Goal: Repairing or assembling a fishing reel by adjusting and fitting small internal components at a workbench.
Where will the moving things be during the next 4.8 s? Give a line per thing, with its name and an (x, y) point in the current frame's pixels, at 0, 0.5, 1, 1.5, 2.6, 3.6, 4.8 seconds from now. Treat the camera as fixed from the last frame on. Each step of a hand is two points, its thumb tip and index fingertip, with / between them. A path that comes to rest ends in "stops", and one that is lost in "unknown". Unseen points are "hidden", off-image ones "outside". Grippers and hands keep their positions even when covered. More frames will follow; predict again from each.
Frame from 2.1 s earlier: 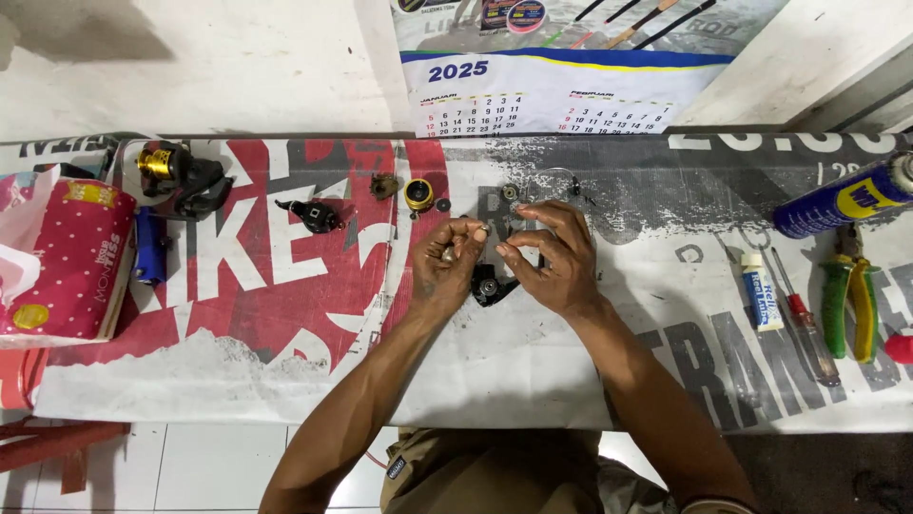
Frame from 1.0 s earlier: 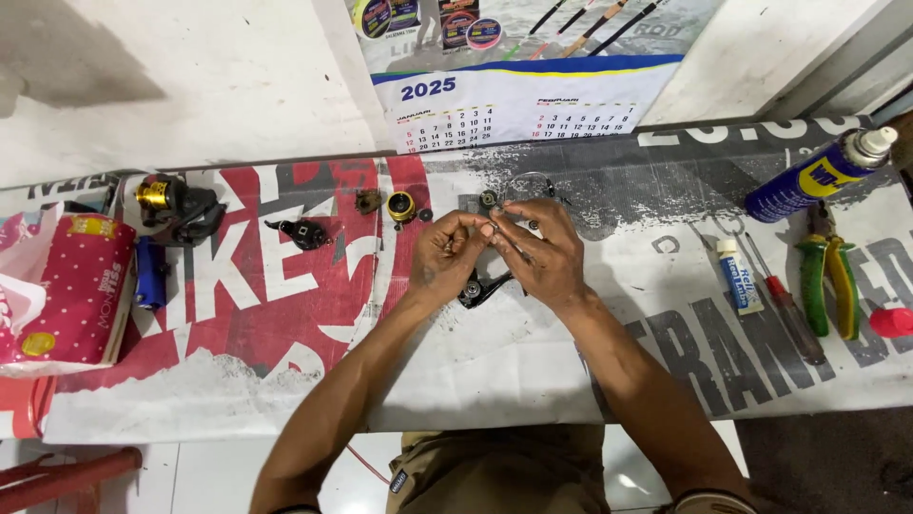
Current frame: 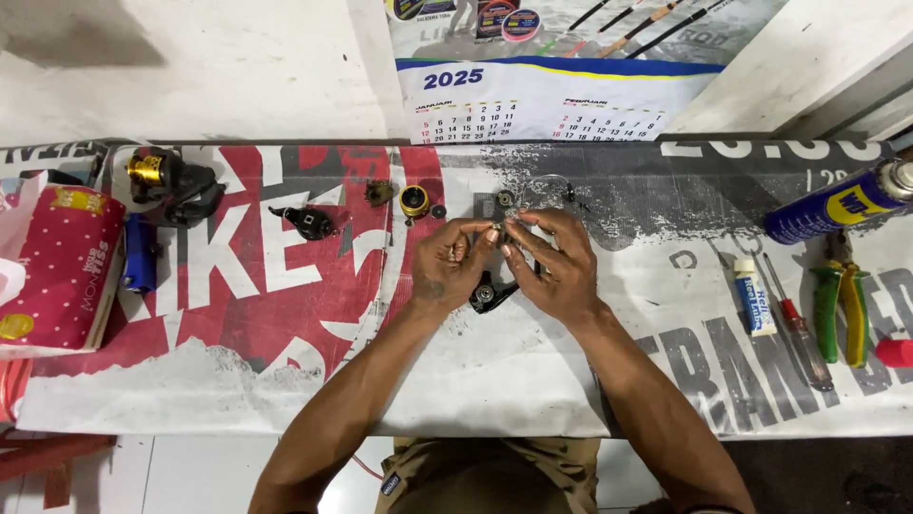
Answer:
crumpled white tissue wad: (454, 253) (456, 257) (456, 255) (456, 253) (454, 248) (469, 265) (468, 265)
left hand: (497, 237)/(497, 227) (498, 240)/(496, 233) (496, 245)/(496, 230) (495, 232)/(496, 235) (487, 225)/(492, 217) (515, 244)/(517, 238) (508, 261)/(510, 253)
right hand: (513, 245)/(509, 225) (515, 243)/(507, 224) (511, 247)/(502, 237) (509, 249)/(492, 228) (507, 259)/(499, 246) (521, 241)/(513, 221) (514, 252)/(502, 239)

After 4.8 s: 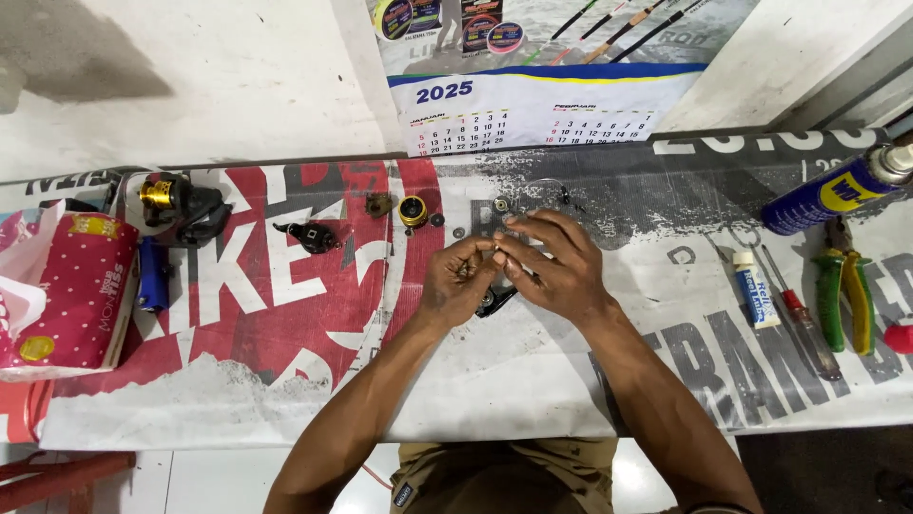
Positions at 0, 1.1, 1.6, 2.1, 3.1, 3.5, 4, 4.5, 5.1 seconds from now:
small metal bearing: (496, 248) (464, 208) (534, 204) (558, 200) hidden hidden hidden hidden hidden
crumpled white tissue wad: (464, 268) (479, 256) (533, 235) (546, 249) (514, 237) (504, 233) (514, 232) (519, 223) (540, 205)
left hand: (502, 262)/(504, 254) (459, 217)/(478, 212) (538, 205)/(556, 201) (556, 206)/(577, 208) (501, 190)/(522, 181) (492, 188)/(513, 185) (544, 218)/(560, 213) (523, 225)/(519, 215) (551, 257)/(547, 253)
right hand: (505, 252)/(493, 240) (502, 258)/(497, 229) (539, 237)/(522, 230) (537, 229)/(535, 237) (516, 258)/(513, 254) (504, 250)/(507, 221) (526, 236)/(520, 227) (520, 228)/(518, 215) (536, 224)/(532, 214)

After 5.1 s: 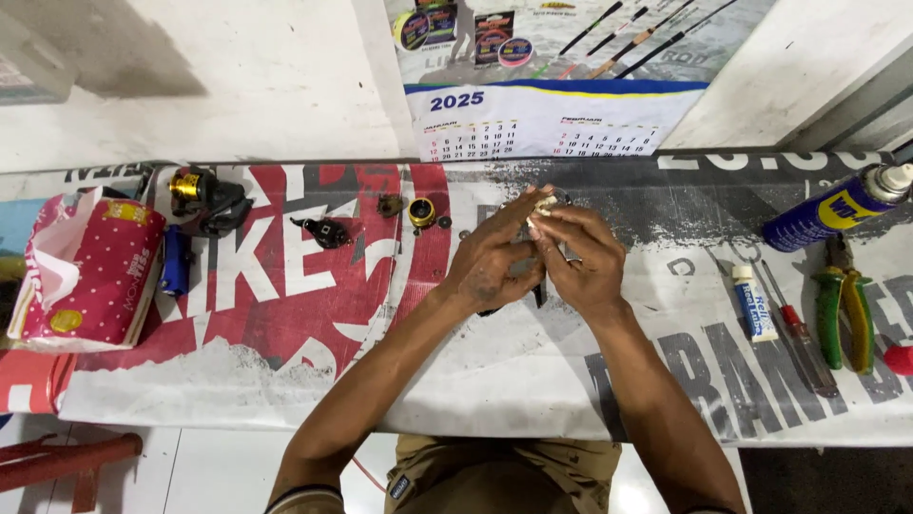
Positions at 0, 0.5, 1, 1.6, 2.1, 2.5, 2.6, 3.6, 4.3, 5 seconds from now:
small metal bearing: hidden hidden (501, 194) (507, 238) (505, 243) (506, 250) (504, 250) (500, 256) (511, 250) (511, 258)
crumpled white tissue wad: (541, 210) (519, 228) (474, 229) (468, 255) (465, 256) (462, 257) (461, 256) (464, 257) (467, 269) (468, 272)
left hand: (550, 260)/(546, 257) (536, 226)/(551, 221) (499, 202)/(509, 197) (504, 233)/(518, 235) (496, 242)/(504, 247) (503, 247)/(507, 248) (506, 251)/(506, 253) (512, 264)/(508, 256) (506, 255)/(510, 238) (505, 263)/(508, 250)
right hand: (536, 228)/(532, 217) (522, 251)/(541, 212) (506, 263)/(506, 239) (521, 238)/(513, 227) (509, 247)/(511, 239) (505, 252)/(512, 248) (506, 254)/(512, 250) (500, 259)/(507, 255) (515, 254)/(518, 255) (513, 265)/(514, 267)

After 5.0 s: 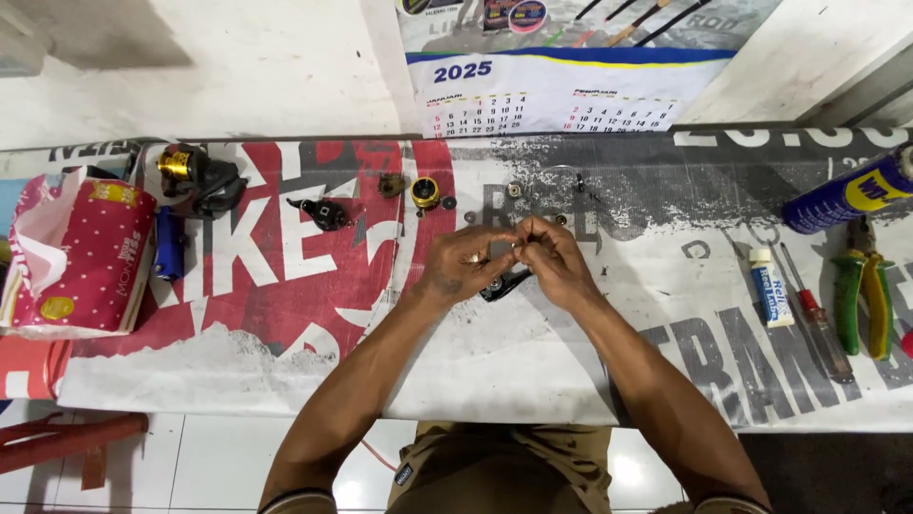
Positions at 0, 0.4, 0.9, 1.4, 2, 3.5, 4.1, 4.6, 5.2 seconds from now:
small metal bearing: (519, 243) (519, 251) (517, 245) (516, 241) (514, 241) (519, 243) (518, 245) (516, 242) (535, 227)
crumpled white tissue wad: (475, 258) (481, 264) (485, 260) (477, 253) (474, 256) (474, 260) (479, 263) (480, 264) (460, 242)
left hand: (514, 249)/(517, 235) (524, 251)/(520, 244) (530, 249)/(523, 240) (523, 246)/(515, 232) (520, 246)/(509, 240) (512, 260)/(515, 260) (518, 246)/(520, 232) (517, 254)/(521, 224) (496, 234)/(492, 206)
right hand: (520, 249)/(522, 251) (522, 252)/(523, 257) (517, 242)/(511, 244) (524, 242)/(521, 241) (519, 246)/(521, 249) (524, 248)/(521, 245) (525, 247)/(522, 244) (523, 243)/(517, 242) (536, 229)/(539, 224)

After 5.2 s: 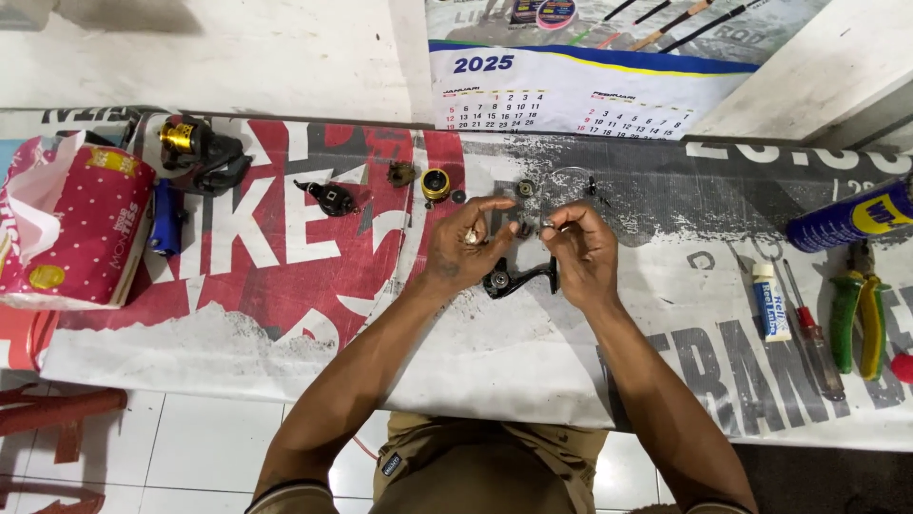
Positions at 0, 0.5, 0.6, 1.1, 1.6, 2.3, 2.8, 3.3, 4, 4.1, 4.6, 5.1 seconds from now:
crumpled white tissue wad: (472, 236) (491, 214) (485, 213) (476, 206) (478, 222) (485, 221) (488, 222) (481, 219) (494, 231) (497, 232) (499, 215) hidden
left hand: (509, 230)/(508, 201) (490, 217)/(501, 174) (485, 211)/(508, 191) (464, 209)/(504, 200) (504, 226)/(486, 235) (493, 205)/(523, 194) (486, 230)/(506, 234) (487, 236)/(489, 233) (490, 220)/(484, 258) (485, 218)/(485, 259) (496, 216)/(519, 192) (520, 239)/(531, 222)
right hand: (548, 228)/(552, 223) (533, 235)/(537, 233) (539, 233)/(544, 232) (537, 232)/(543, 230) (545, 228)/(550, 228) (541, 229)/(547, 227) (543, 228)/(548, 229) (540, 228)/(546, 227) (538, 229)/(545, 229) (538, 230)/(544, 230) (538, 228)/(542, 228) (536, 229)/(537, 236)

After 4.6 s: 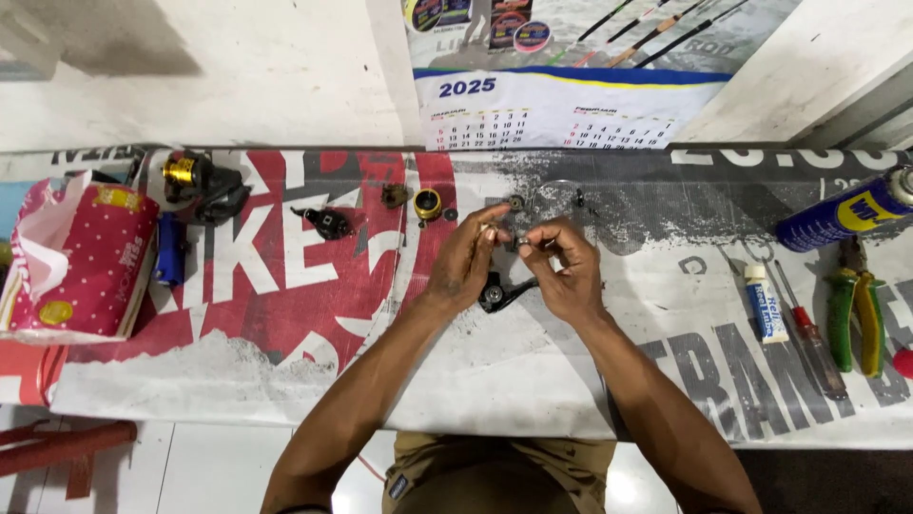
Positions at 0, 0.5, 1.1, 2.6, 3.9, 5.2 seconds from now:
small metal bearing: (524, 241) (522, 244) (518, 247) (525, 259) stops
left hand: (484, 232)/(505, 209) (509, 253)/(517, 237) (507, 247)/(516, 236) (514, 263)/(524, 254) (509, 262)/(511, 269) (522, 267)/(528, 254)
right hand: (525, 242)/(529, 242) (524, 243)/(526, 250) (520, 247)/(523, 251) (526, 257)/(520, 262) (527, 260)/(522, 257) (523, 266)/(519, 267)

